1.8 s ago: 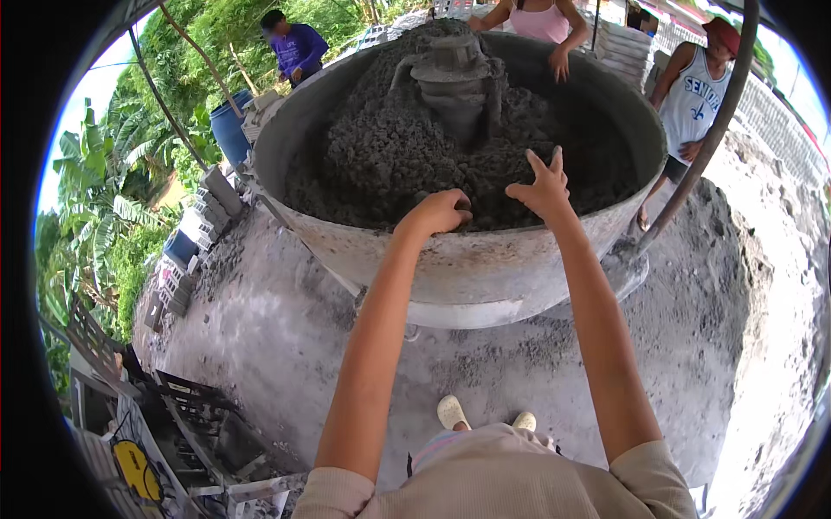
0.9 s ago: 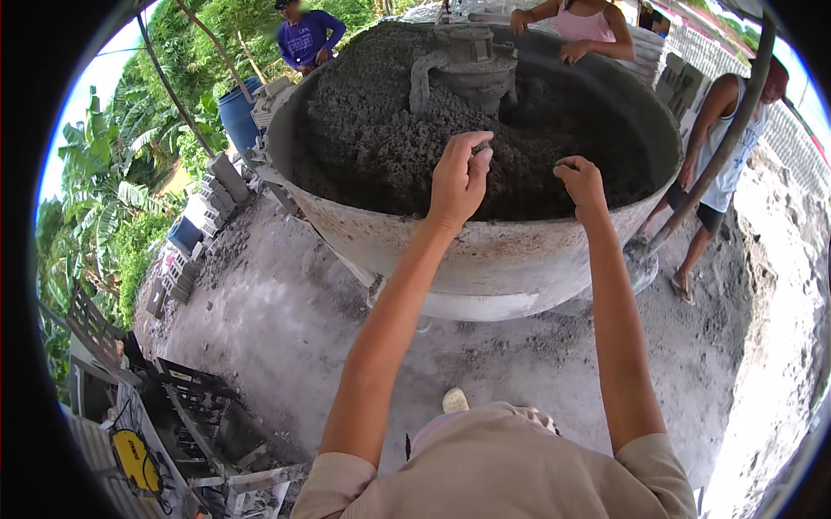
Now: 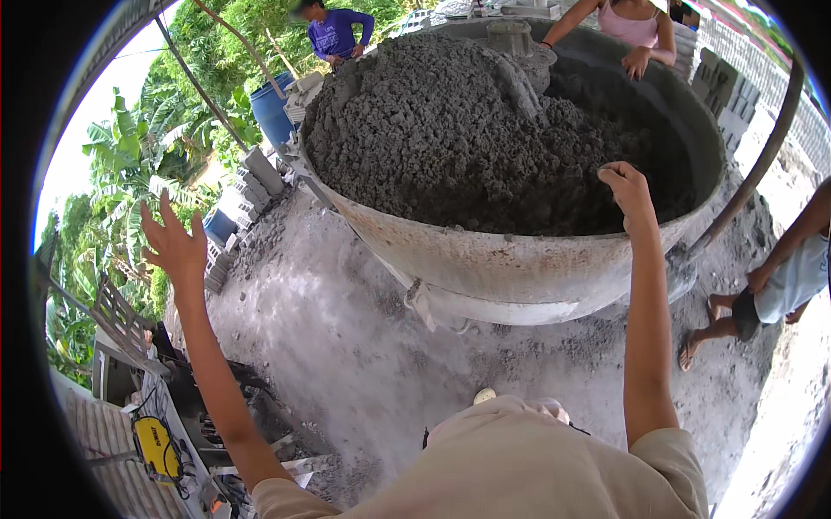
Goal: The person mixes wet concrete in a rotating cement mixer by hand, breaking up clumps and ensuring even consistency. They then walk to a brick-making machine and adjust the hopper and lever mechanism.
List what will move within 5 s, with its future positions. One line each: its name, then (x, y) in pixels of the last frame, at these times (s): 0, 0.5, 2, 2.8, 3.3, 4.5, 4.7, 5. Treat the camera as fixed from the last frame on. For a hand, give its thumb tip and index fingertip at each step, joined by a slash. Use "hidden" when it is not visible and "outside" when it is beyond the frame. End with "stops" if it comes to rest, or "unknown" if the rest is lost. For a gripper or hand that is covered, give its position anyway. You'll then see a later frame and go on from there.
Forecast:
left hand: (191, 214)/(164, 191) (468, 196)/(409, 128) (528, 199)/(498, 169) (524, 197)/(496, 183) (520, 193)/(496, 182) (506, 185)/(504, 190) stops
right hand: (603, 174)/(602, 174) (642, 161)/(637, 164) (539, 180)/(561, 175) (538, 180)/(553, 184) (536, 181)/(550, 188) (547, 209)/(556, 220) (563, 203)/(569, 210) (576, 200)/(575, 203)

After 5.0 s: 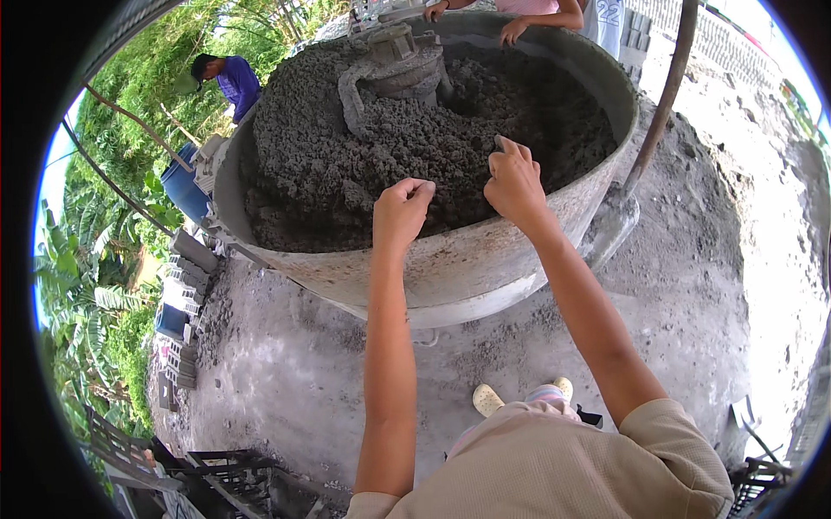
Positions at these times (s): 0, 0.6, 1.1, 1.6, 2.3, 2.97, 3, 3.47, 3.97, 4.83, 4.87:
left hand: (428, 186)/(427, 192) (431, 189)/(428, 192) (434, 188)/(380, 166) (454, 178)/(350, 155) (454, 188)/(376, 151) (454, 200)/(440, 226) (451, 200)/(440, 230) (447, 206)/(424, 207) (369, 190)/(352, 190) (354, 205)/(343, 211) (355, 204)/(345, 209)
right hand: (500, 178)/(501, 181) (498, 177)/(497, 177) (476, 171)/(485, 166) unknown

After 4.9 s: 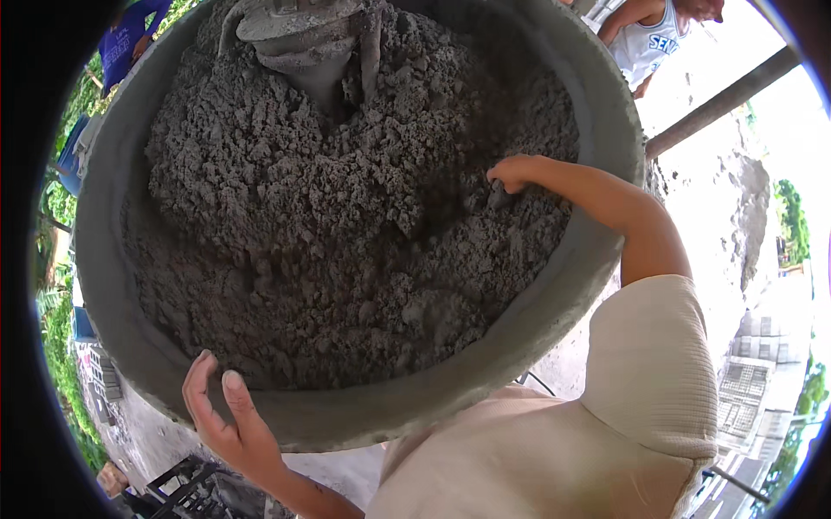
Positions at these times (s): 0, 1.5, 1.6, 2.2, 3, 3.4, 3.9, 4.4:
round gray concrete lump: hidden (424, 334) (424, 334) (263, 317) (199, 443) (318, 358) (427, 304) (445, 277)
left hand: (221, 373)/(209, 362) (150, 404)/(135, 386) (150, 406)/(134, 389) (151, 446)/(101, 403) (205, 430)/(121, 360) (194, 400)/(154, 361) (159, 323)/(149, 294) (198, 274)/(181, 268)
right hand: (504, 190)/(493, 180) (452, 373)/(429, 365) (439, 365)/(418, 356) (237, 336)/(261, 232) (229, 455)/(176, 448) (326, 373)/(294, 324) (429, 315)/(424, 272) (439, 291)/(455, 242)

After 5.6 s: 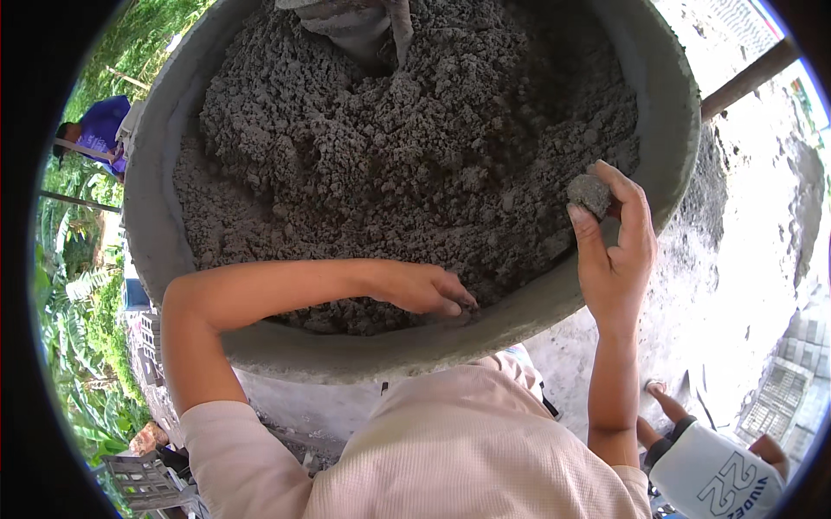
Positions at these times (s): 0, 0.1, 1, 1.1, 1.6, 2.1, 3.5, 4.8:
round gray concrete lump: (588, 195) (584, 193) (661, 127) (658, 125) (644, 120) (649, 126) (727, 105) (593, 404)
gray concrete lump: hidden hidden hidden hidden (552, 128) hidden (470, 208) (595, 433)
left hand: (457, 296)/(472, 287) (466, 311)/(479, 304) (534, 121)/(552, 104) (528, 121)/(547, 112) (539, 125)/(544, 112) (527, 167)/(532, 158) outside/(508, 77) (596, 425)/(592, 407)
right hand: (584, 208)/(602, 172) (578, 208)/(596, 172) (658, 140)/(671, 112) (657, 139)/(669, 108) (643, 137)/(654, 101) (647, 141)/(664, 99) (740, 115)/(731, 9) (604, 381)/(578, 400)

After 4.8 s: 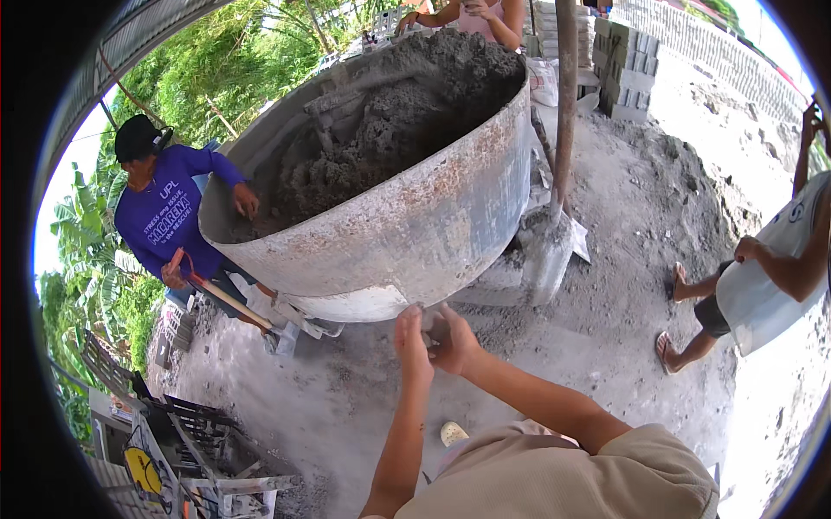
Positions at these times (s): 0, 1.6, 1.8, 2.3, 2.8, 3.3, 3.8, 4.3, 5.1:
square shovel with dark metal D-handle: (548, 162) (548, 162) (548, 162) (548, 162) (548, 162) (548, 162) (548, 162) (548, 162) (564, 173)
left hand: (414, 313)/(419, 307) (377, 417)/(380, 417) (334, 382)/(338, 385) (407, 452)/(414, 456) (358, 358)/(350, 365) (477, 328)/(481, 333) (493, 296)/(517, 288) (514, 300)/(503, 290) (540, 425)/(535, 427)
right hand: (445, 305)/(422, 316) outside (217, 37)/(227, 2) (337, 72)/(349, 66) (581, 295)/(594, 275) (594, 259)/(596, 255) (507, 286)/(489, 273) (529, 266)/(508, 287) (548, 140)/(548, 140)

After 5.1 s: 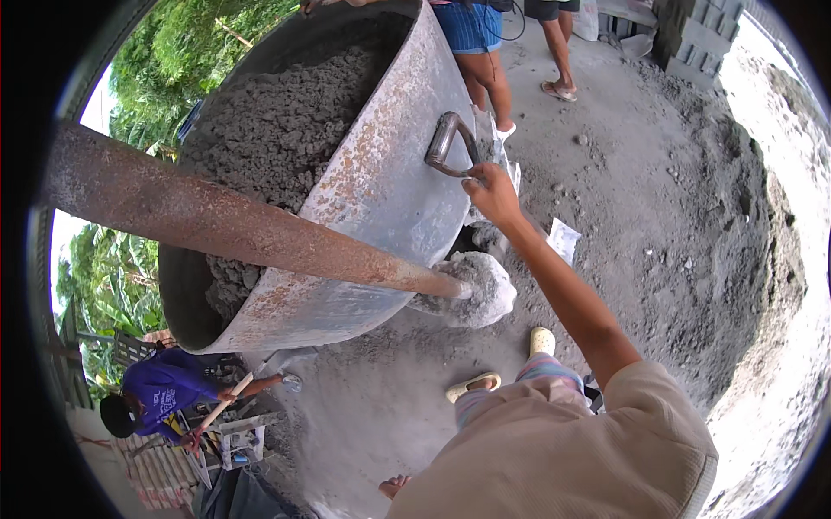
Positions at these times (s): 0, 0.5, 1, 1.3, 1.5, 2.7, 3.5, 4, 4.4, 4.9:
square shovel with dark metal D-handle: (517, 214) (507, 202) (562, 217) (585, 278) (565, 326) (441, 375) (439, 343) hidden hidden hidden
left hand: (396, 479)/(399, 475) (452, 489)/(454, 488) (438, 471)/(441, 469) (448, 476)/(448, 472) (460, 495)/(461, 491) outside outside outside outside outside
right hand: (472, 183)/(476, 179) (440, 161)/(435, 151) (567, 162)/(555, 149) (597, 286)/(589, 282) (560, 369)/(553, 363) (372, 393)/(346, 373) (408, 387)/(409, 371) outside outside outside

